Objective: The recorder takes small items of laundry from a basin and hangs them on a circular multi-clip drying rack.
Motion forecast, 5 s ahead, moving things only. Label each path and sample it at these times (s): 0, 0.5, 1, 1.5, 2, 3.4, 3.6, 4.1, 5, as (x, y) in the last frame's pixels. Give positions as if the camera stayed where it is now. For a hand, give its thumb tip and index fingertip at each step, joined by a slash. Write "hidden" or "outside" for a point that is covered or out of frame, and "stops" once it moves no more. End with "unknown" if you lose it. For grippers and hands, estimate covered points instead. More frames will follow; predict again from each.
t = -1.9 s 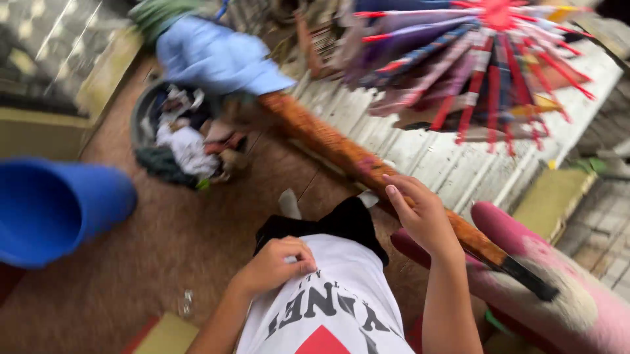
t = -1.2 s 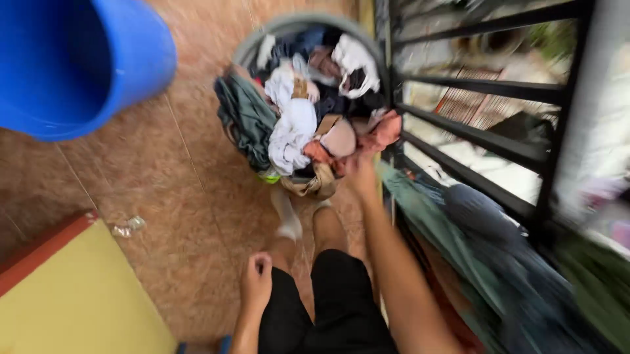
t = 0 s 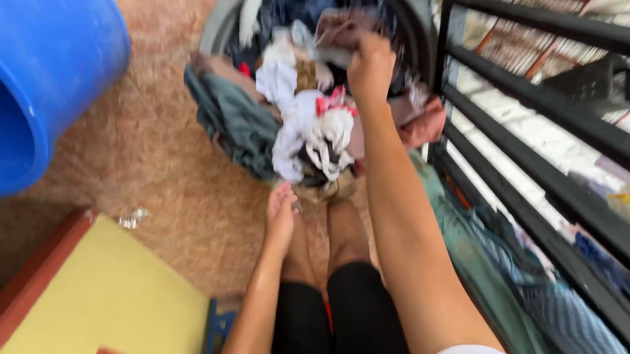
brown underwear: (345, 31) (404, 251) outside outside outside outside outside outside outside
left hand: (288, 193)/(287, 184) (308, 279)/(345, 248) outside outside outside outside outside outside outside
right hand: (346, 64)/(363, 31) outside outside outside outside outside outside outside outside

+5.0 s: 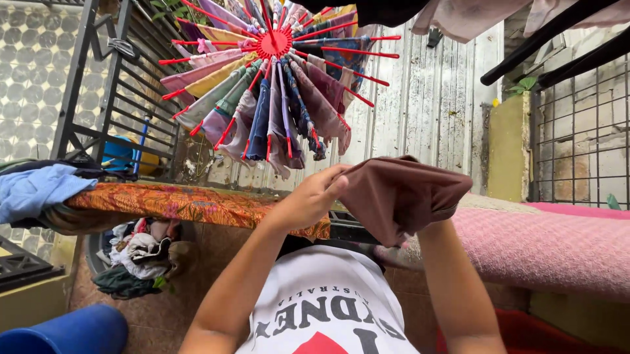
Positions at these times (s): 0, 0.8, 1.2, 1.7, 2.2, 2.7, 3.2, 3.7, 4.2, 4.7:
brown underwear: (402, 195) (385, 185) (372, 189) (391, 110) (360, 53) (402, 53) (351, 58) (359, 46) (357, 48) (352, 72)
red circular drying rack: (275, 42) (275, 42) (275, 42) (275, 42) (275, 42) (275, 42) (261, 54) (262, 52) (264, 57) (264, 65)
left hand: (346, 182)/(353, 167) (365, 204)/(378, 164) (371, 197)/(377, 189) (370, 112)/(372, 116) (345, 56)/(346, 55) (393, 69)/(395, 62) (334, 63)/(337, 57) (347, 70)/(348, 64) (346, 71)/(350, 59) (327, 76)/(333, 71)
right hand: (401, 171)/(377, 172) (435, 159)/(434, 150) (406, 185)/(389, 183) (404, 130)/(413, 121) (365, 77)/(377, 60) (408, 92)/(438, 83) (360, 80)/(364, 72) (367, 83)/(368, 80) (362, 84)/(367, 76) (373, 98)/(377, 95)

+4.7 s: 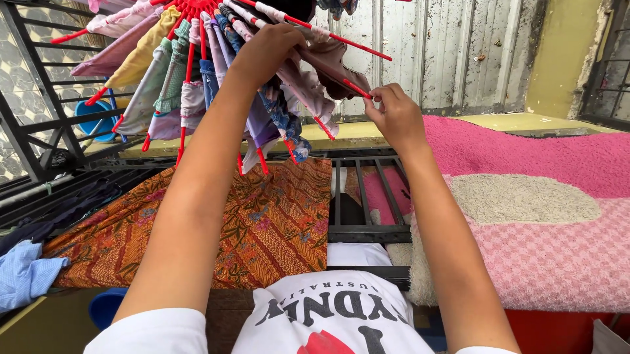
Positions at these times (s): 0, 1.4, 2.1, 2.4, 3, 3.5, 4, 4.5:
brown underwear: (333, 67) (240, 106) stops
grey briefs with blue waistband: hidden hidden hidden (59, 202) (81, 171) outside outside outside
red circular drying rack: (195, 2) outside stops
left hand: (293, 55)/(302, 46) outside (99, 321)/(107, 317) (167, 262)/(176, 258) (160, 238)/(156, 251) (100, 216)/(114, 205) (66, 206)/(73, 204) (61, 202)/(64, 207)
right hand: (367, 101)/(373, 96) (171, 352)/(150, 338) (109, 286)/(112, 276) (132, 229)/(139, 224) (133, 156)/(127, 147) (52, 197)/(72, 187) (104, 190)/(110, 190) (70, 189)/(75, 191)

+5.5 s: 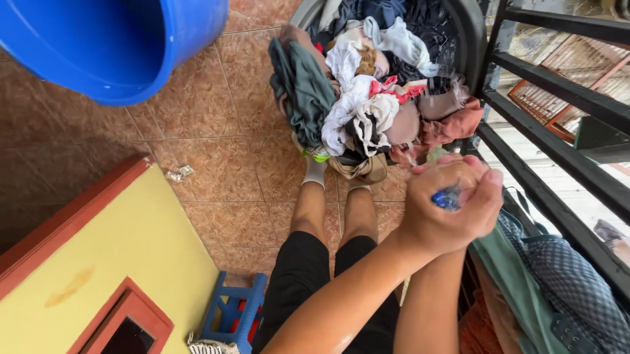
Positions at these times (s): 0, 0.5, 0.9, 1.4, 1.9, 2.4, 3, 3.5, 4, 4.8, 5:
grey briefs with blue waistband: (448, 198) outside hidden outside outside outside outside outside outside outside outside
left hand: (492, 177)/(474, 204) (414, 202)/(429, 210) outside unknown
right hand: (474, 164)/(451, 138) (509, 254)/(479, 200) outside outside outside outside outside outside outside outside outside

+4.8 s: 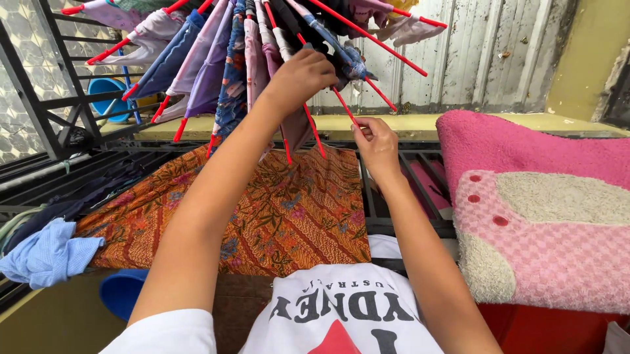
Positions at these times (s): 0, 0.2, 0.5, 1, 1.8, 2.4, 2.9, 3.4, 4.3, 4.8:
cream and black strappy garment: (146, 191) (146, 191) (146, 191) (146, 191) (146, 191) (146, 191) (146, 191) (122, 190) (108, 184) (108, 184)
red underwear with pale trim: hidden hidden hidden hidden hidden (187, 122) (187, 122) (187, 122) (88, 179) (110, 182)
red circular drying rack: (258, 2) outside outside outside outside outside hidden hidden hidden hidden
left hand: (324, 83)/(333, 80) (328, 85)/(334, 82) (317, 66)/(309, 63) (300, 158)/(298, 152) (243, 345)/(252, 339) (182, 303)/(206, 292) (123, 303)/(130, 302) (116, 223)/(123, 221) (99, 180)/(93, 178) (108, 178)/(102, 176)
right hand: (354, 126)/(357, 120) (354, 124)/(357, 119) (357, 125)/(359, 120) (412, 202)/(417, 183) (278, 277)/(290, 253) (275, 250)/(294, 244) (112, 250)/(116, 248) (117, 196)/(115, 184) (78, 169)/(82, 168) (109, 176)/(110, 172)

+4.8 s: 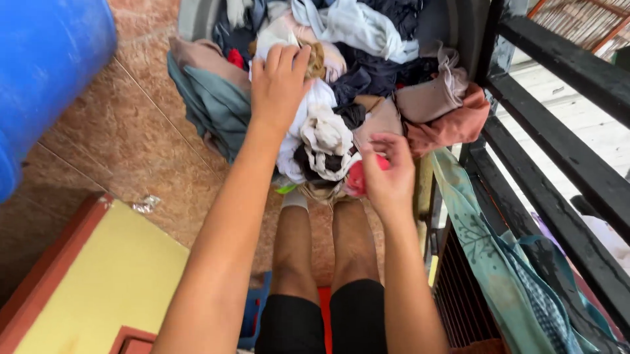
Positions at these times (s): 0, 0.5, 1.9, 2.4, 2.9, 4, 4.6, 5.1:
red underwear with pale trim: (364, 174) (365, 207) (365, 223) hidden hidden (328, 141) (277, 210) (307, 206)
pale pink underwear: (333, 61) (375, 117) (377, 157) (404, 208) (337, 189) (302, 141) (281, 232) (298, 227)
mustard and white bra: (307, 57) (308, 146) (297, 47) (322, 43) (322, 43) (322, 43) hidden hidden
navy underwear: (366, 75) (366, 75) (366, 75) (366, 75) (366, 75) (412, 240) (443, 208) (460, 165)
left hand: (313, 83)/(307, 57) (307, 211)/(309, 206) (261, 118)/(286, 87) (387, 239)/(401, 205) (339, 193)/(340, 194) (323, 154)/(314, 138) (275, 238)/(267, 198) (294, 219)/(299, 190)
right hand: (369, 149)/(377, 140) (382, 173)/(394, 152) (389, 195)/(384, 195) (418, 222)/(413, 208) (355, 210)/(347, 196) (488, 280)/(462, 277) (468, 226)/(437, 220) (483, 176)/(511, 157)

